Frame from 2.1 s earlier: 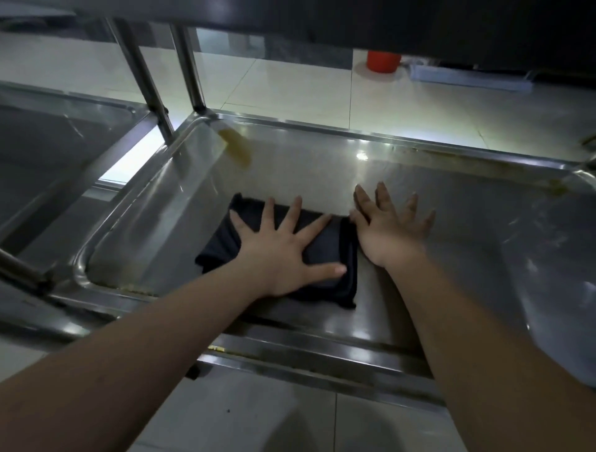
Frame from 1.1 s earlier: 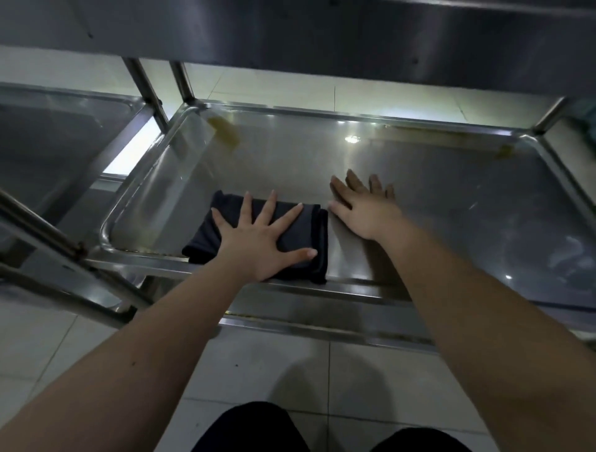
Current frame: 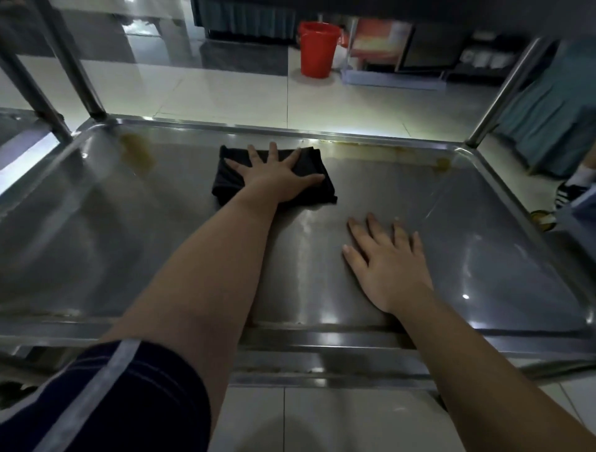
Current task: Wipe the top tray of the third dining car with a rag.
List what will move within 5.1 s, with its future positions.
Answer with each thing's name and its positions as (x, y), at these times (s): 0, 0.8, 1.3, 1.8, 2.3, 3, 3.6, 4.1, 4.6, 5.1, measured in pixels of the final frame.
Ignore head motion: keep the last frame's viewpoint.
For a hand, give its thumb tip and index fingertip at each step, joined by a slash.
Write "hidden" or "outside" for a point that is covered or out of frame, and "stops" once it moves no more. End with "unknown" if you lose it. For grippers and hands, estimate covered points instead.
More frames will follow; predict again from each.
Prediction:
dark folded rag: (274, 175) (161, 268) (49, 270) (100, 180) (31, 250) (95, 176) (26, 251) (94, 181) outside (2, 271)
left hand: (325, 179)/(299, 150) (225, 280)/(215, 220) (111, 278)/(115, 220) (144, 186)/(146, 152) (85, 264)/(96, 207) (141, 183)/(138, 149) (81, 262)/(92, 204) (140, 190)/(136, 154) (62, 287)/(70, 222) (73, 283)/(80, 220)
right hand: (347, 245)/(352, 214) (329, 235)/(339, 209) (159, 208)/(168, 185) (160, 213)/(168, 185) (160, 211)/(168, 186) (159, 213)/(166, 185) (154, 218)/(162, 190) (157, 213)/(165, 186) (155, 213)/(164, 189) (291, 254)/(301, 221)

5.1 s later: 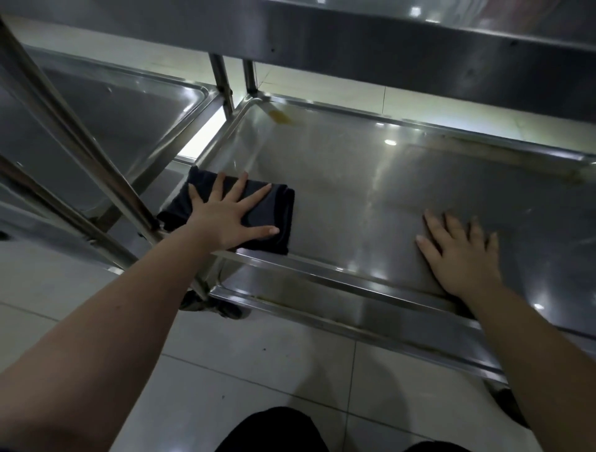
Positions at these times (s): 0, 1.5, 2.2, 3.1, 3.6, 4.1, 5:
dark folded rag: (232, 211) (310, 158) (351, 162) (221, 202) (245, 227) (405, 257) (537, 272)
left hand: (277, 228)/(269, 183) (351, 169)/(336, 139) (392, 175)/(381, 145) (259, 216)/(245, 180) (286, 248)/(271, 199) (472, 290)/(443, 236) (416, 219)/(413, 198)
right hand: (419, 239)/(429, 213) (373, 230)/(372, 201) (371, 230)/(373, 202) (366, 234)/(371, 206) (370, 237)/(374, 209) (459, 241)/(454, 220) (494, 254)/(503, 227)

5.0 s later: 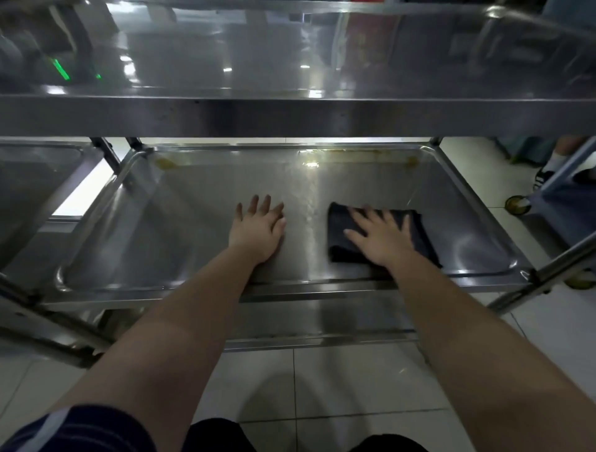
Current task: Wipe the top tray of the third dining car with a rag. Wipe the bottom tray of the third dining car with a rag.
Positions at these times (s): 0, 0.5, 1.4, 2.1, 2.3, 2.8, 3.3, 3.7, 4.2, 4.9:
dark folded rag: (379, 236) (378, 213) (324, 191) (367, 233) (425, 239) (328, 254) (333, 253) (382, 328) (368, 381) (367, 330)
left hand: (281, 218)/(279, 201) (287, 216)/(284, 196) (284, 215)/(276, 193) (281, 217)/(276, 197) (283, 218)/(277, 199) (280, 212)/(284, 203) (305, 228)/(303, 221) (347, 310)/(352, 297) (347, 368)/(344, 364) (328, 294)/(325, 281)
right hand: (346, 230)/(351, 208) (344, 203)/(356, 184) (292, 193)/(296, 172) (332, 234)/(337, 207) (389, 230)/(400, 210) (338, 229)/(337, 212) (360, 228)/(361, 220) (435, 311)/(420, 301) (398, 377)/(388, 374) (360, 306)/(365, 287)

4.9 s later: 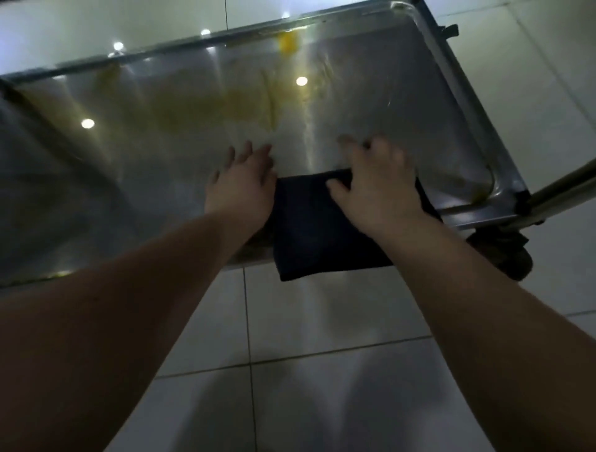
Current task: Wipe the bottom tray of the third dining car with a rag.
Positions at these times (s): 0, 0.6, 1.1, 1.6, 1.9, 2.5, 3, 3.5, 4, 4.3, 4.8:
dark folded rag: (352, 224) (340, 144) (358, 180) (320, 134) (308, 109) (312, 199) (303, 215) (400, 205) (424, 200) (424, 208) (388, 178)
left hand: (269, 166)/(267, 143) (264, 173)/(259, 142) (262, 170)/(257, 138) (241, 172)/(235, 140) (240, 171)/(231, 139) (230, 181)/(222, 148) (229, 188)/(226, 152) (233, 198)/(228, 165) (304, 199)/(299, 163) stops
right hand: (336, 179)/(345, 140) (289, 136)/(295, 107) (302, 192)/(308, 149) (263, 144)/(274, 109) (253, 125)/(265, 90) (256, 220)/(264, 170) (233, 239)/(246, 186) (332, 217)/(351, 167) (364, 212)/(378, 163) (352, 223)/(368, 171) (330, 191)/(336, 146)

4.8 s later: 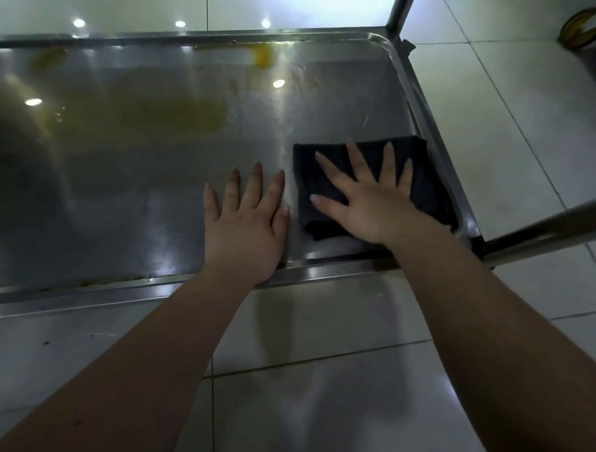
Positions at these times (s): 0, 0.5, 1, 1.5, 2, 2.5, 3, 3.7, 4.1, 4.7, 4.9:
dark folded rag: (370, 188) (354, 127) (385, 180) (383, 134) (358, 217) (415, 208) (297, 216) (293, 160) (351, 145) (351, 118) (377, 121)
left hand: (283, 203)/(278, 164) (283, 200)/(279, 166) (282, 202)/(277, 163) (283, 201)/(278, 164) (258, 189)/(254, 154) (200, 194)/(193, 157) (196, 194)/(191, 157) (198, 194)/(194, 157) (199, 194)/(194, 157) (195, 199)/(193, 161) (200, 198)/(197, 163)
right hand: (312, 196)/(320, 151) (298, 136)/(313, 102) (329, 196)/(337, 151) (332, 150)/(340, 113) (292, 239)/(303, 184) (363, 223)/(376, 176) (253, 236)/(259, 182) (242, 175)/(252, 131) (297, 146)/(316, 110) (302, 125)/(318, 91) (320, 123)/(338, 93)

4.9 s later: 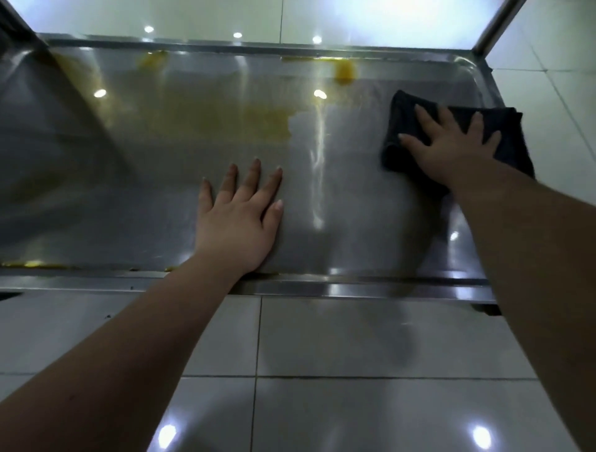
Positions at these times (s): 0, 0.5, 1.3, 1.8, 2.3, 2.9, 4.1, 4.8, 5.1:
dark folded rag: (456, 141) (359, 191) (259, 235) (249, 237) (242, 189) (223, 171) (224, 200) (231, 131) (175, 218)
left hand: (277, 198)/(276, 164) (250, 200)/(255, 156) (206, 175)/(215, 153) (283, 254)/(285, 207) (283, 196)/(278, 153) (262, 186)/(258, 145) (265, 219)/(262, 174) (267, 144)/(259, 110) (213, 238)/(215, 188)
right hand: (397, 137)/(416, 109) (303, 204)/(314, 160) (191, 235)/(211, 193) (305, 169)/(304, 153) (313, 178)/(316, 154) (305, 190)/(305, 158) (317, 205)/(325, 173) (313, 204)/(322, 171) (311, 206)/(318, 172)

